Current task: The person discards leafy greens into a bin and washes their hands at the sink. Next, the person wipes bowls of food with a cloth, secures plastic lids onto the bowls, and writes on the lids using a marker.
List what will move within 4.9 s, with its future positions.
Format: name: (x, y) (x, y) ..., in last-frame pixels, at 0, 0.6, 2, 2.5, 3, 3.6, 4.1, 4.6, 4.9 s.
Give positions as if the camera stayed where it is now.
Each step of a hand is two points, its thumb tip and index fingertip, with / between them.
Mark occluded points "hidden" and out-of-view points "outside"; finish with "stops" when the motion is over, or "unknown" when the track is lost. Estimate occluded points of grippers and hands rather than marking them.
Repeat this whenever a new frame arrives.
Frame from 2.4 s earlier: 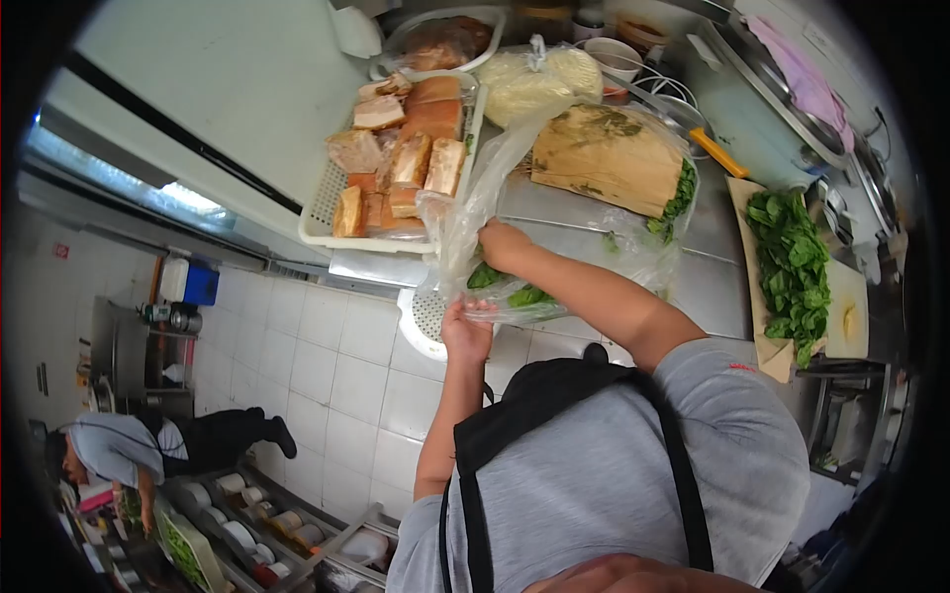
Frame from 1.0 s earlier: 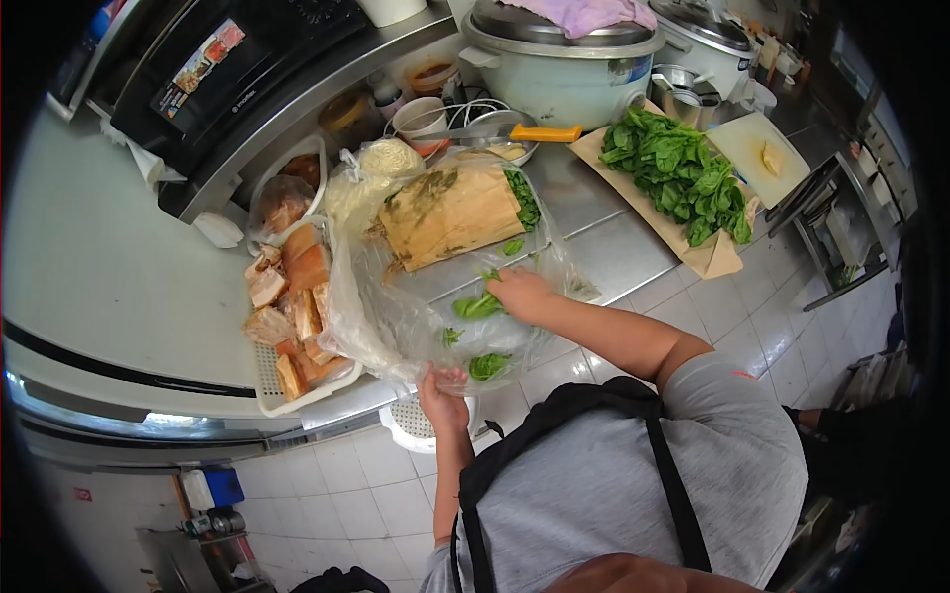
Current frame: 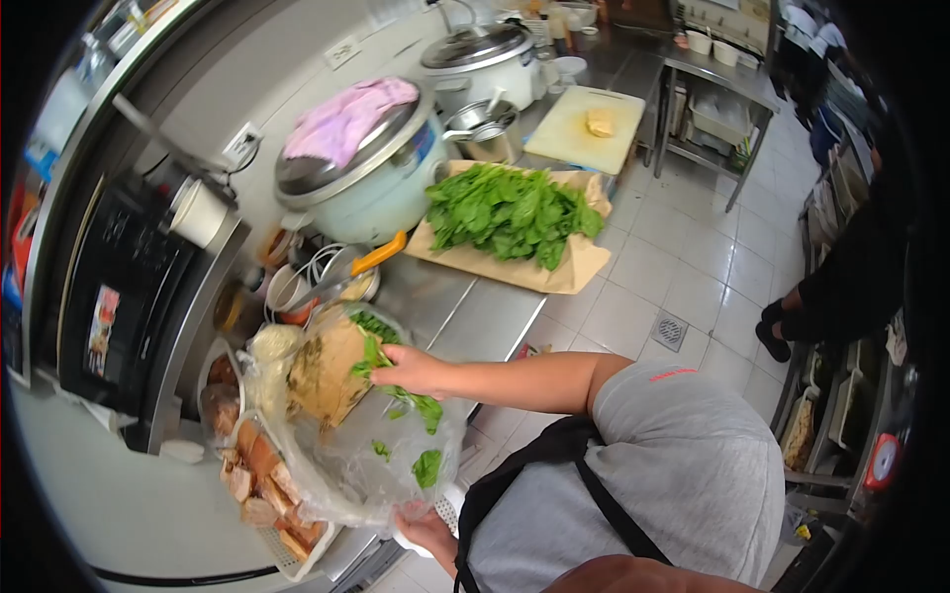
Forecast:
small bunch of leafy greens: (398, 382) (552, 283) (777, 168) (806, 142) (834, 131) (824, 108) (844, 106) (846, 140) hidden
large clear plastic bag: (364, 433) (414, 382) hidden hidden hidden hidden hidden hidden hidden
left hand: (394, 517)/(393, 505) (519, 376)/(543, 354) (639, 217)/(623, 223) (674, 152)/(661, 147) (740, 75)/(732, 67) (740, 75)/(734, 68) (766, 57)/(760, 51) (788, 61)/(787, 59) (790, 57)/(790, 55)
right hand: (370, 378)/(367, 369) (537, 242)/(531, 248) (781, 147)/(777, 150) (809, 129)/(807, 130) (838, 121)/(836, 123) (826, 99)/(825, 99) (845, 98)/(845, 99) (855, 132)/(857, 136) (850, 159)/(852, 163)

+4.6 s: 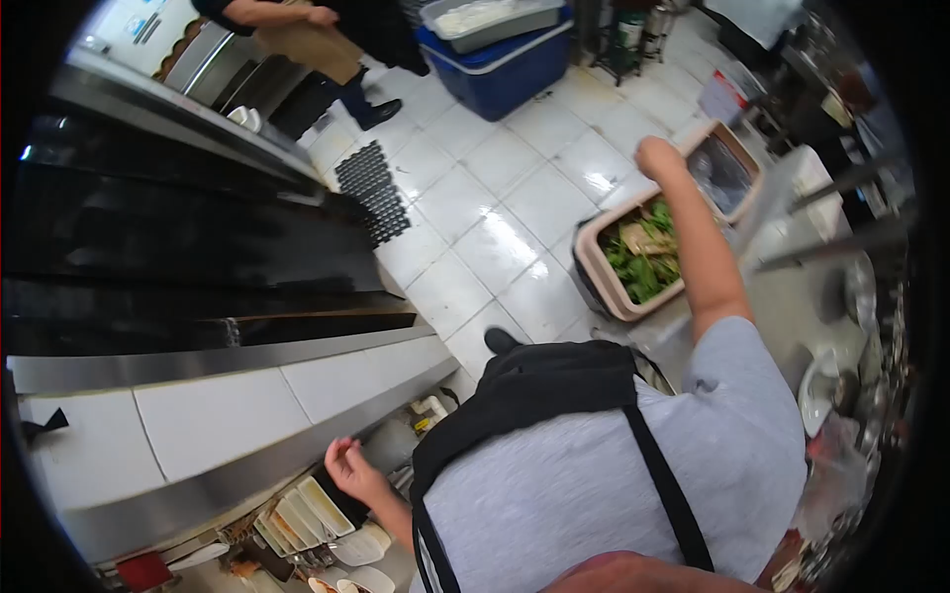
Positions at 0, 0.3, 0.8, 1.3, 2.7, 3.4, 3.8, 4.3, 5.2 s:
left hand: (348, 450)/(336, 439) (295, 285)/(288, 274) (227, 189)/(222, 185) (211, 156)/(208, 154) (204, 91)/(203, 92) (200, 73)/(199, 74) (189, 104)/(189, 106) (169, 113)/(169, 115) (214, 37)/(217, 36)
right hand: (641, 159)/(648, 158) (641, 213)/(639, 190) (542, 133)/(555, 135) (245, 113)/(244, 113) (215, 32)/(220, 32) (203, 42)/(201, 50) (177, 71)/(177, 76) (202, 34)/(202, 37) (208, 38)/(210, 37)

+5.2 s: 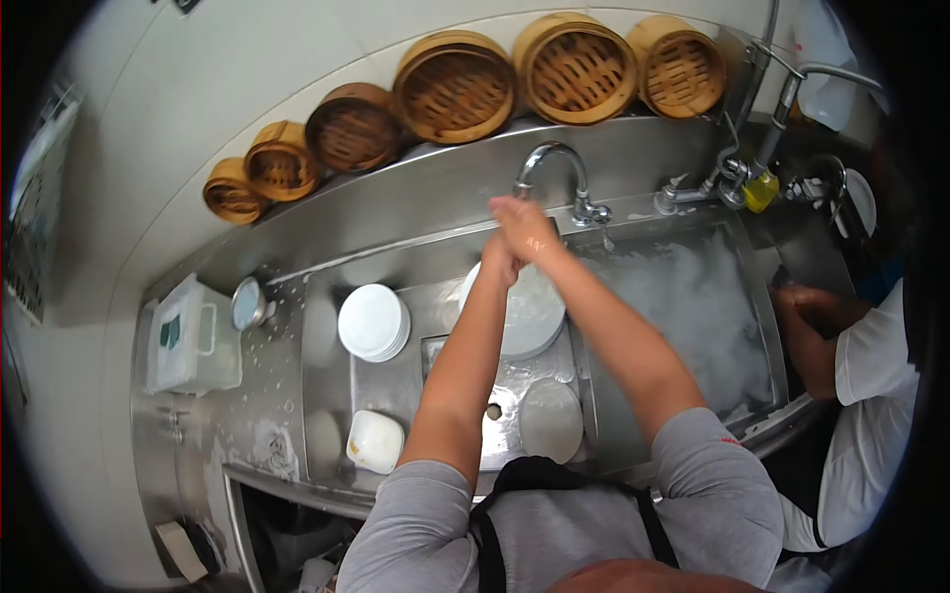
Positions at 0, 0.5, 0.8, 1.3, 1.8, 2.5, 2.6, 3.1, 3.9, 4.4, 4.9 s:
left hand: (513, 218)/(523, 218) (502, 196)/(524, 191) (562, 233)/(521, 194) (532, 197)/(538, 210) (513, 214)/(520, 222) (510, 205)/(530, 205) (512, 204)/(534, 202) (467, 256)/(483, 271) (633, 401)/(635, 421) outside outside
right hand: (491, 215)/(495, 200) (488, 238)/(501, 208) (513, 226)/(522, 194) (548, 263)/(541, 235) (603, 278)/(597, 275) (511, 206)/(514, 202) (512, 205)/(518, 195) (590, 220)/(587, 234) (619, 452)/(614, 444) outside outside

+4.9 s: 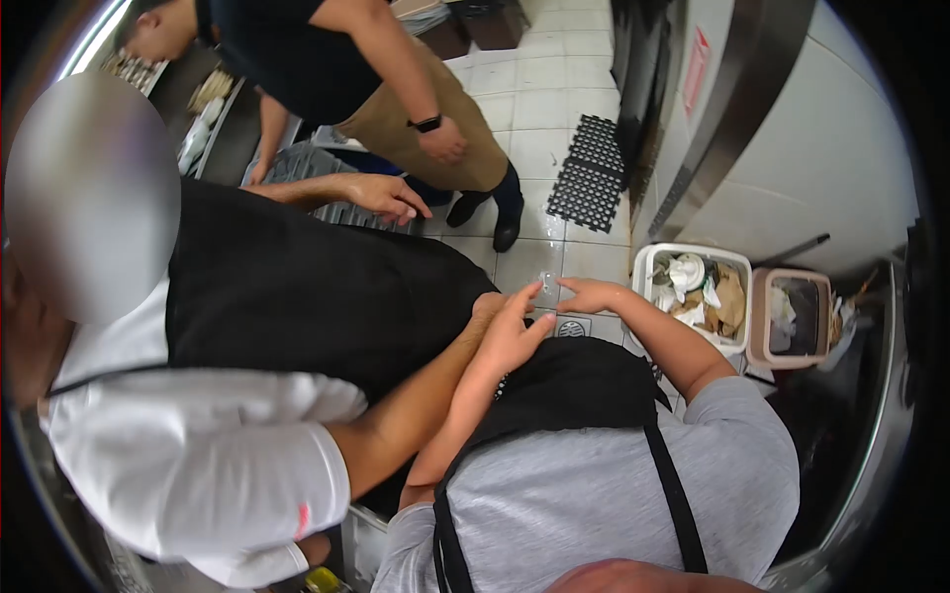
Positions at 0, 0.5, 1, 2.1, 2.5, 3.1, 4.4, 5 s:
left hand: (548, 317)/(538, 284) (540, 352)/(546, 315) (548, 277)/(548, 260) (464, 168)/(462, 171) (520, 51)/(522, 52) outside outside outside
right hand: (558, 311)/(558, 279) (581, 302)/(590, 281) (643, 283)/(646, 267) (544, 103)/(548, 103) (545, 33)/(549, 33) outside outside outside

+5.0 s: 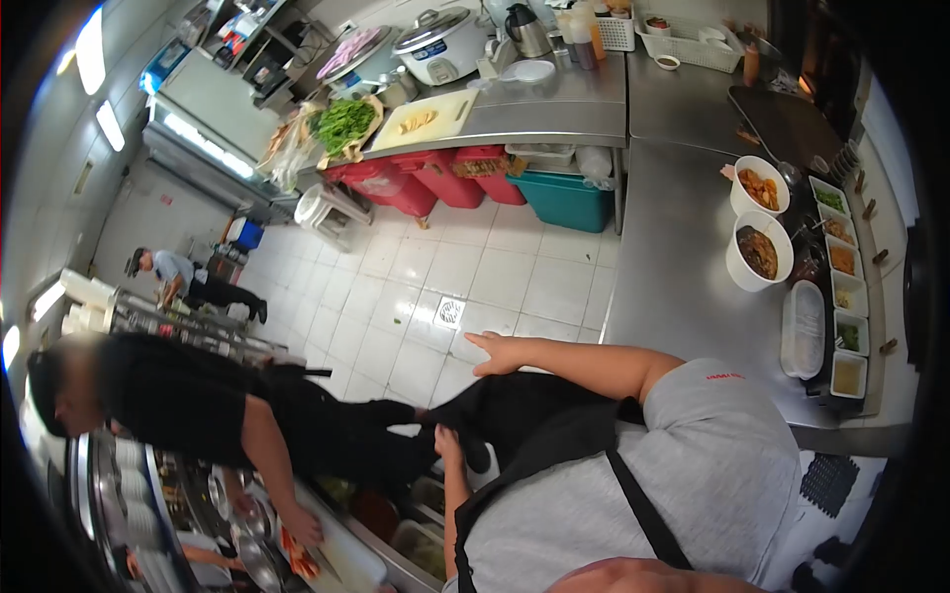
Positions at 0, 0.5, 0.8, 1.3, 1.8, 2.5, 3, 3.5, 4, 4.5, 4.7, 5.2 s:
white paper bowl of dark brown food: (758, 251) (758, 251) (758, 251) (685, 202) (548, 98) (541, 90) (541, 90) (545, 82) (535, 76) (533, 71) (532, 73) (525, 73)
pink wiping cloth: (729, 172) (729, 172) (729, 172) (729, 172) (729, 172) (739, 153) (689, 128) (607, 70) (550, 59) (554, 78) (544, 63) (543, 62)
left hand: (444, 424)/(442, 423) (415, 365)/(413, 368) (428, 296)/(428, 300) (451, 269)/(448, 271) (481, 171)/(481, 169) (499, 91)/(507, 102) (529, 105)/(536, 112) (528, 87)/(528, 88) (522, 81)/(513, 80) (521, 77)/(515, 82) (520, 74)/(531, 80) (510, 72)/(530, 82)
right hand: (477, 375)/(468, 334) (665, 227)/(703, 235) (762, 258)/(760, 282) (700, 227)/(707, 219) (565, 99)/(564, 97) (732, 155)/(740, 157) (697, 133)/(709, 137) (638, 60)/(644, 66) (561, 66)/(557, 64) (558, 71)/(558, 72) (549, 71)/(546, 68) (533, 76)/(537, 70)

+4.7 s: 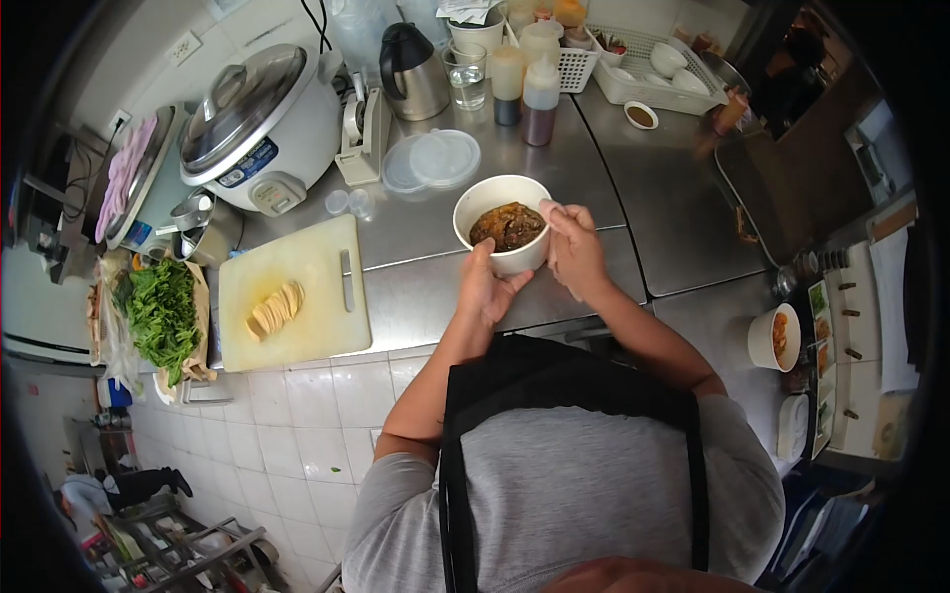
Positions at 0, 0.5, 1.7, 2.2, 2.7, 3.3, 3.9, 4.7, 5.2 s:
white paper bowl of dark brown food: (505, 224) (490, 222) (536, 270) (532, 268) (526, 265) (524, 269) (511, 252) (504, 238) (504, 213)
pink wiping cloth: (554, 222) (556, 224) (500, 215) (502, 225) (520, 212) (523, 220) (570, 218) (540, 197) (557, 252)
left hand: (491, 239)/(497, 231) (464, 234)/(496, 236) (496, 250)/(506, 267) (495, 239)/(511, 263) (491, 240)/(497, 256) (488, 245)/(495, 264) (493, 270)/(477, 264) (460, 219)/(453, 217) (470, 212)/(477, 215)
right hand: (551, 227)/(542, 218) (532, 256)/(534, 234) (508, 217)/(503, 221) (512, 218)/(509, 220) (533, 221)/(520, 221) (529, 228)/(524, 225) (587, 200)/(578, 196) (535, 191)/(532, 182) (547, 242)/(543, 204)

